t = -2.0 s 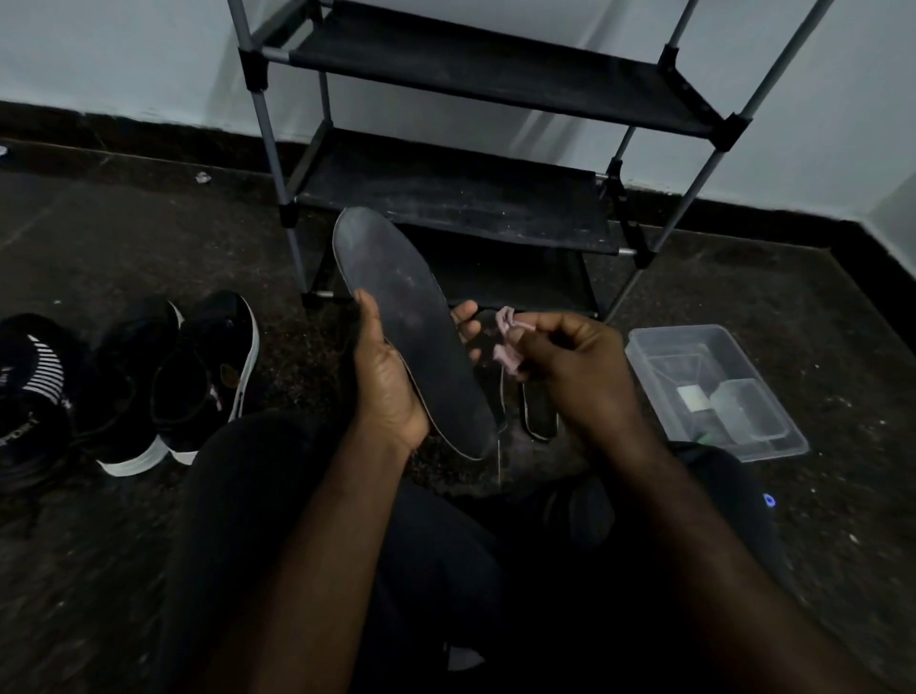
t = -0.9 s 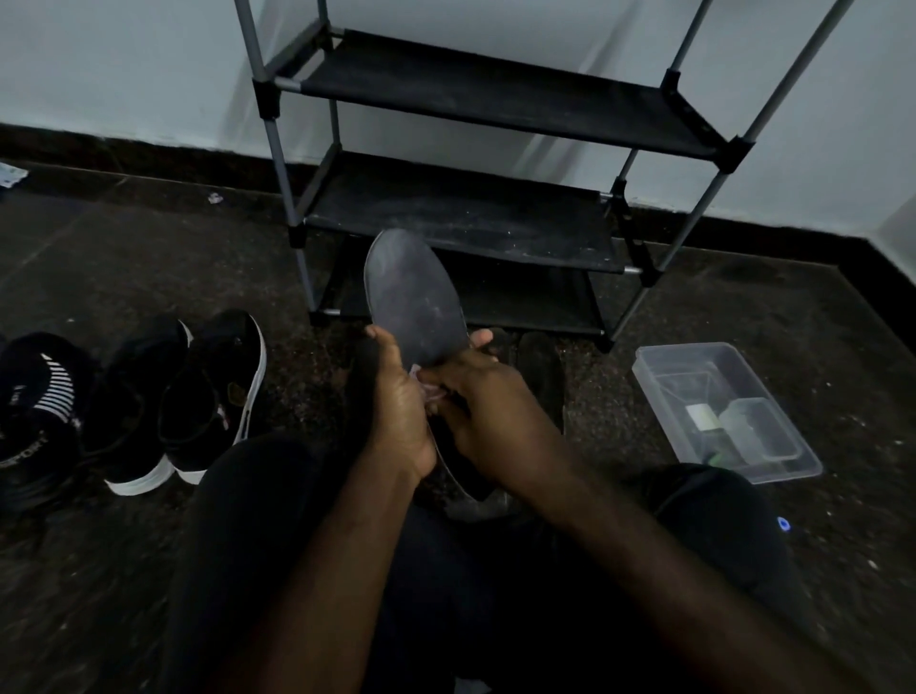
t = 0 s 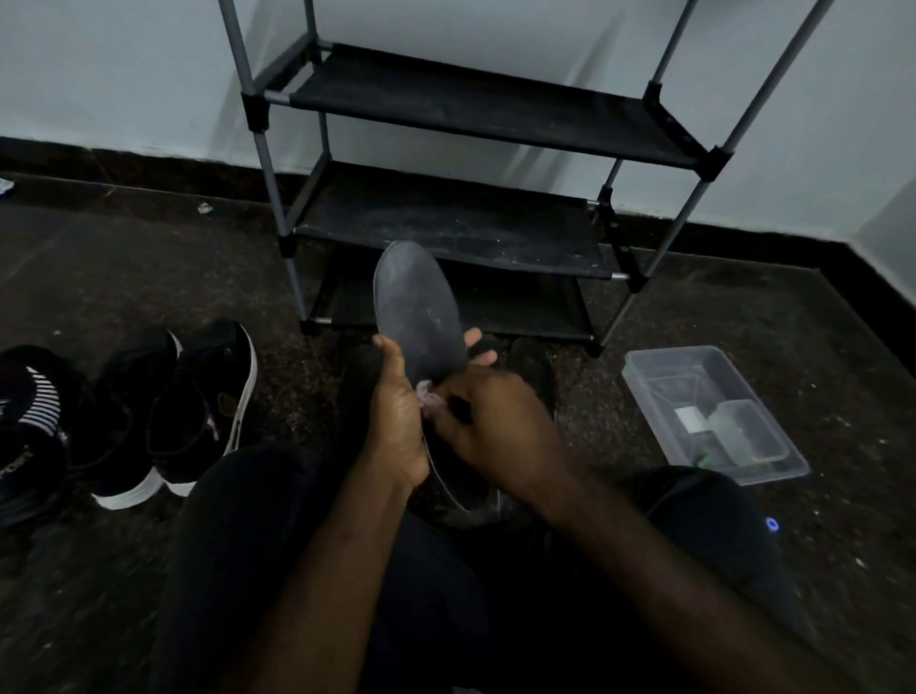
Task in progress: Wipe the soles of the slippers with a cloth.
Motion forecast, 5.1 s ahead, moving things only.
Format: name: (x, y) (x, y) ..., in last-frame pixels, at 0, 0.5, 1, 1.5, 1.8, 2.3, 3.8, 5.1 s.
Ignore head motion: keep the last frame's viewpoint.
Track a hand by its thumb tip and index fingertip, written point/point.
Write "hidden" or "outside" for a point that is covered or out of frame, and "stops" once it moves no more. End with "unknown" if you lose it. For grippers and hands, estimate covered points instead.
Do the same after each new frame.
dark gray insole: (438, 369) (440, 374) (450, 371) (451, 366) (445, 369) (456, 368) (481, 385) (457, 409)
small pink cloth: (428, 396) (441, 361) (459, 341) (454, 335) (449, 344) (476, 351) (495, 344) (465, 371)
left hand: (378, 333)/(471, 339) (391, 338)/(467, 337) (396, 341)/(467, 339) (395, 337)/(473, 339) (391, 333)/(462, 334) (441, 340)/(471, 345) (498, 403)/(507, 366) (413, 333)/(482, 347)
right hand: (425, 392)/(428, 407) (441, 358)/(441, 364) (458, 337)/(461, 337) (452, 333)/(456, 338) (449, 344)/(453, 349) (478, 340)/(484, 360) (493, 337)/(497, 346) (465, 384)/(461, 355)

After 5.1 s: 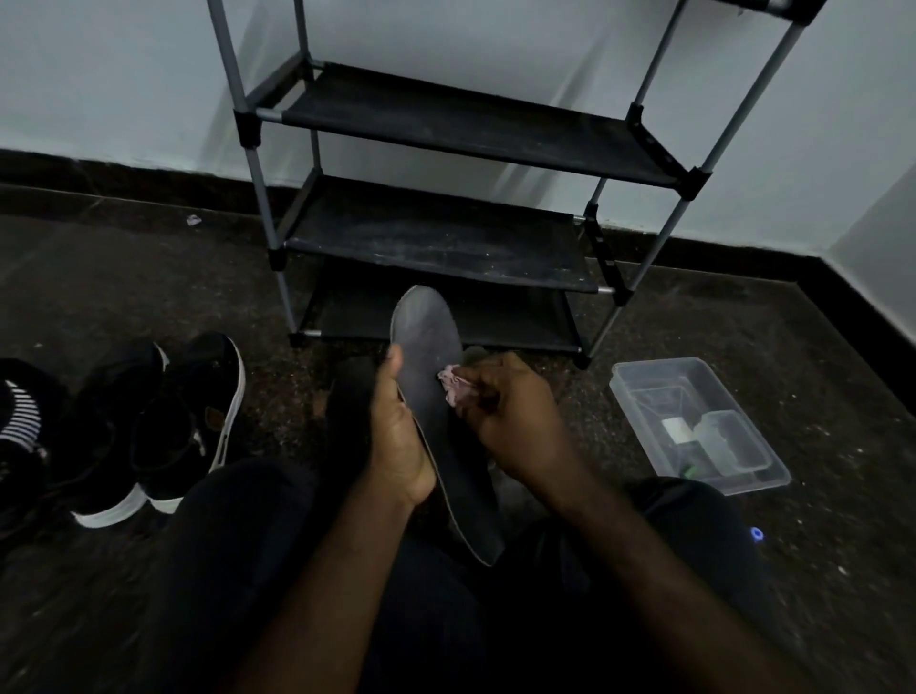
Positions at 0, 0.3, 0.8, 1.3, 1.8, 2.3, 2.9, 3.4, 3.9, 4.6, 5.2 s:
dark gray insole: (447, 422) (432, 429) (438, 441) (449, 443) (457, 448) (450, 454) (447, 445) (459, 438) (469, 436) (459, 439) (450, 426)
small pink cloth: (454, 385) (413, 419) (419, 403) (441, 381) (439, 370) (418, 399) (432, 403) (463, 371) (489, 360) (431, 423) (488, 388)
left hand: (403, 348)/(471, 361) (369, 343)/(446, 352) (389, 349)/(462, 358) (403, 351)/(466, 360) (408, 353)/(467, 358) (406, 360)/(464, 367) (406, 358)/(473, 362) (437, 370)/(482, 369) (434, 370)/(475, 369) (430, 370)/(476, 378) (412, 361)/(463, 363)
right hand: (454, 398)/(450, 369) (411, 429)/(405, 427) (423, 399)/(426, 415) (440, 378)/(446, 390) (439, 363)/(446, 375) (425, 401)/(422, 405) (431, 402)/(432, 403) (468, 369)/(467, 378) (500, 362)/(498, 378) (436, 430)/(436, 441) (489, 389)/(483, 398)

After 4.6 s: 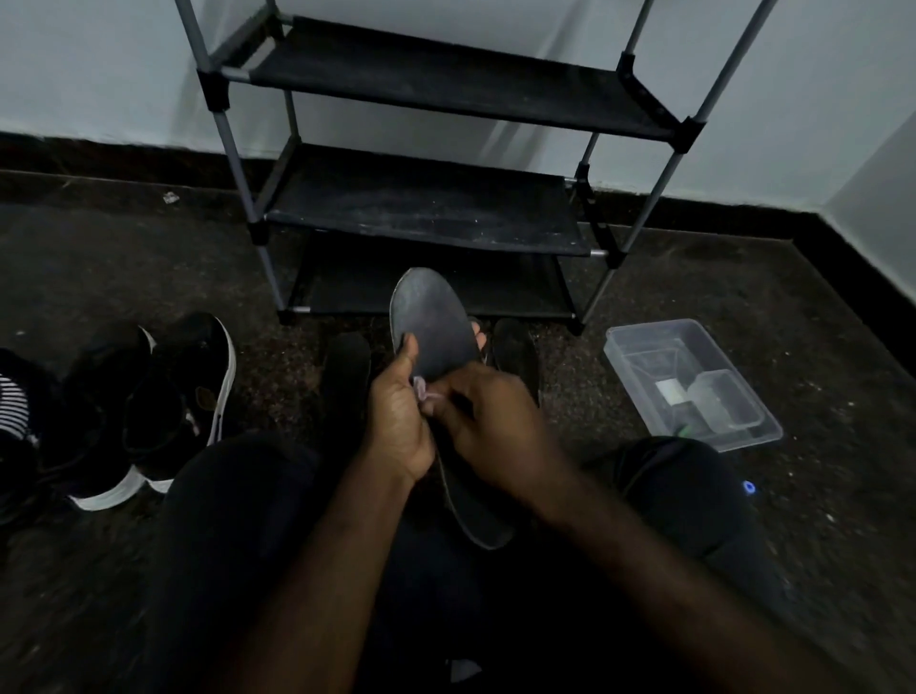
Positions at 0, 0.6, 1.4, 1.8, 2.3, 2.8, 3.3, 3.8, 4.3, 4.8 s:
dark gray insole: (452, 406) (443, 394) (441, 401) (442, 406) (439, 415) (441, 417) (436, 424) (428, 429) (433, 428) (441, 428)
small pink cloth: (422, 391) (479, 353) (436, 409) (423, 418) (426, 355) (420, 348) (402, 370) (394, 381) (398, 373) (417, 350)
left hand: (419, 338)/(467, 344) (400, 329)/(454, 330) (373, 323)/(451, 331) (378, 325)/(452, 335) (386, 315)/(465, 329) (378, 316)/(454, 323) (370, 318)/(456, 329) (362, 319)/(446, 330) (380, 321)/(452, 334) (393, 319)/(463, 334)
right hand: (428, 398)/(429, 409) (480, 355)/(474, 364) (435, 413)/(430, 402) (428, 415)/(416, 415) (428, 358)/(428, 361) (428, 351)/(418, 341) (410, 371)/(398, 366) (403, 382)/(385, 381) (398, 375)/(384, 368) (419, 348)/(411, 347)

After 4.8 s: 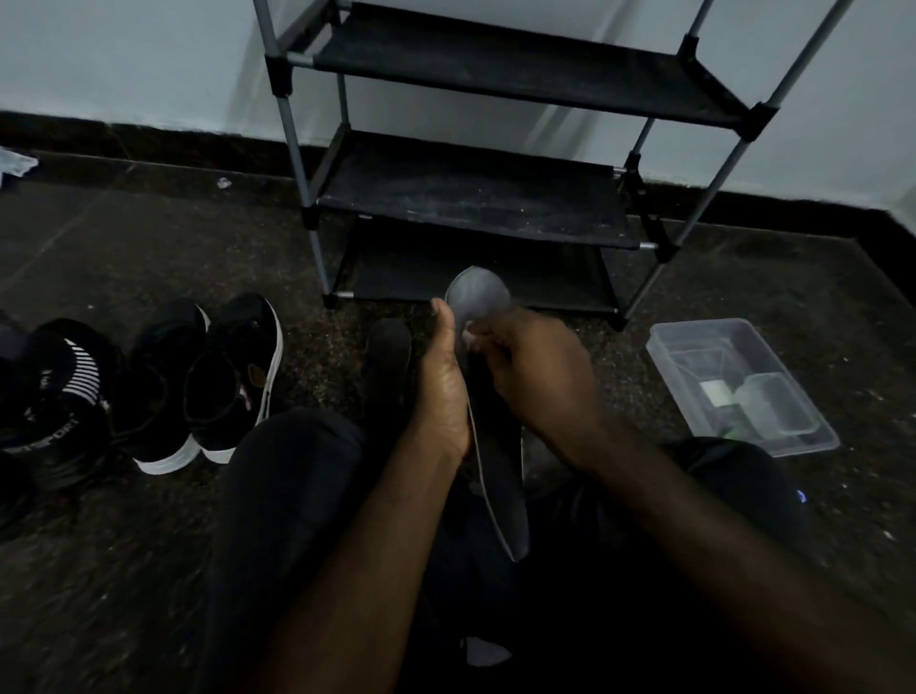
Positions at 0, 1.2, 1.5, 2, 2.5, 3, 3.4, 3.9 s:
dark gray insole: (490, 414) (481, 405) (489, 400) (486, 404) (501, 400) (508, 402) (498, 395) (479, 405)
small pink cloth: (469, 335) (459, 351) (481, 330) (470, 335) (490, 313) (506, 295) (478, 307) (453, 357)
left hand: (448, 303)/(514, 322) (441, 310)/(500, 322) (438, 307)/(495, 313) (441, 309)/(497, 314) (451, 313)/(512, 313) (453, 316)/(505, 313) (443, 311)/(490, 305) (383, 288)/(467, 283)
right hand: (472, 332)/(463, 332) (464, 351)/(457, 345) (485, 329)/(479, 333) (477, 336)/(468, 337) (492, 307)/(490, 323) (508, 287)/(505, 298) (481, 300)/(476, 313) (452, 354)/(442, 355)

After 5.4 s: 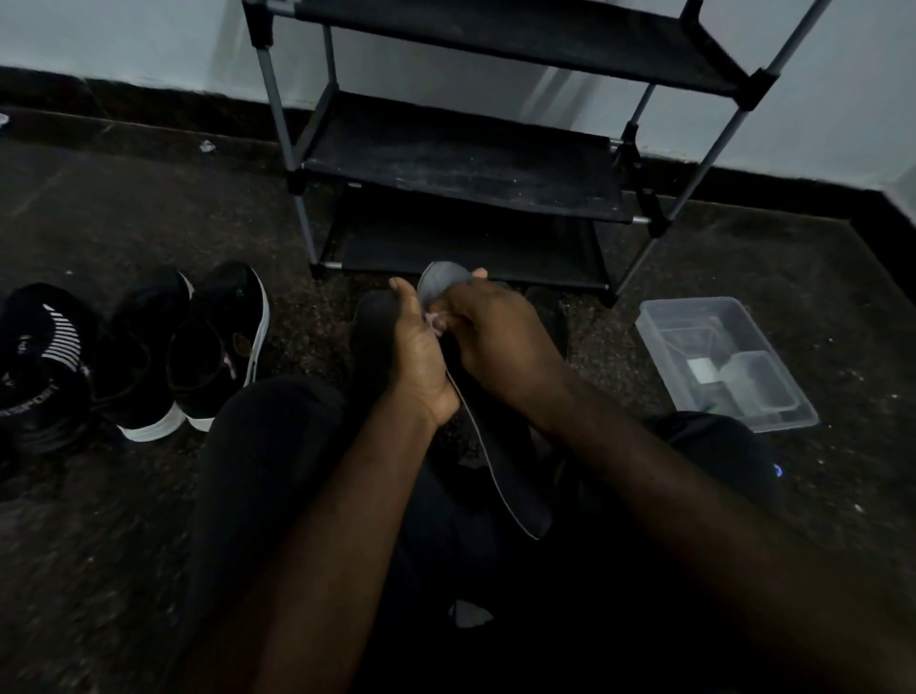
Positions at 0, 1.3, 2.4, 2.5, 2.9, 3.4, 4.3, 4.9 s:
small pink cloth: (435, 321) (438, 296) (429, 270) (416, 310) (425, 293) (440, 266) (472, 261) (453, 317)
left hand: (393, 280)/(477, 283) (404, 271)/(477, 255) (426, 275)/(471, 268) (410, 276)/(452, 256) (419, 280)/(464, 260) (427, 276)/(471, 267) (423, 276)/(477, 273) (425, 271)/(468, 269)
right hand: (445, 314)/(433, 320) (443, 287)/(432, 294) (439, 273)/(432, 278) (424, 303)/(411, 306) (434, 290)/(424, 299) (446, 268)/(438, 269) (468, 262)/(470, 261) (458, 317)/(448, 297)

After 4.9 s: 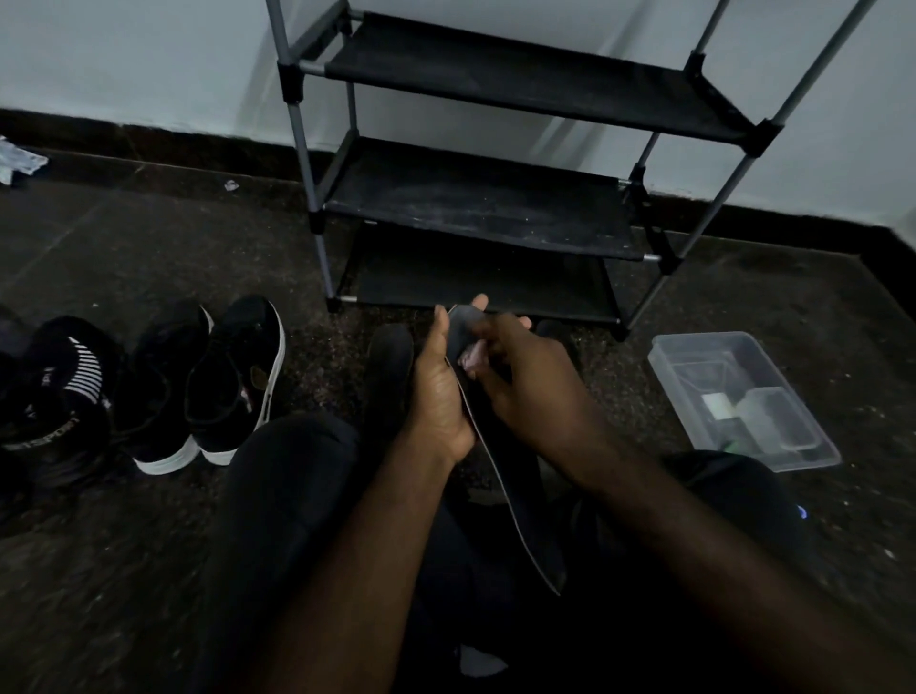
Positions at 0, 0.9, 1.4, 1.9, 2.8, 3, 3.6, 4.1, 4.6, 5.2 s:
dark gray insole: (507, 448) (501, 452) (508, 444) (534, 447) (536, 441) (508, 446) (526, 446) (517, 436) (508, 446) (508, 446)
small pink cloth: (472, 358) (454, 363) (467, 351) (487, 314) (498, 305) (456, 357) (475, 335) (512, 314) (469, 327) (460, 330)
left hand: (444, 312)/(485, 309) (435, 316)/(476, 310) (440, 318)/(486, 316) (468, 328)/(501, 316) (457, 322)/(505, 318) (447, 324)/(491, 320) (457, 329)/(501, 324) (453, 312)/(502, 314) (443, 317)/(490, 313) (446, 317)/(484, 306)
right hand: (477, 358)/(467, 338) (465, 363)/(448, 362) (476, 355)/(461, 351) (493, 317)/(488, 319) (500, 292)/(501, 302) (459, 355)/(453, 355) (476, 328)/(475, 335) (513, 305)/(506, 298) (472, 324)/(463, 325) (470, 332)/(453, 331)

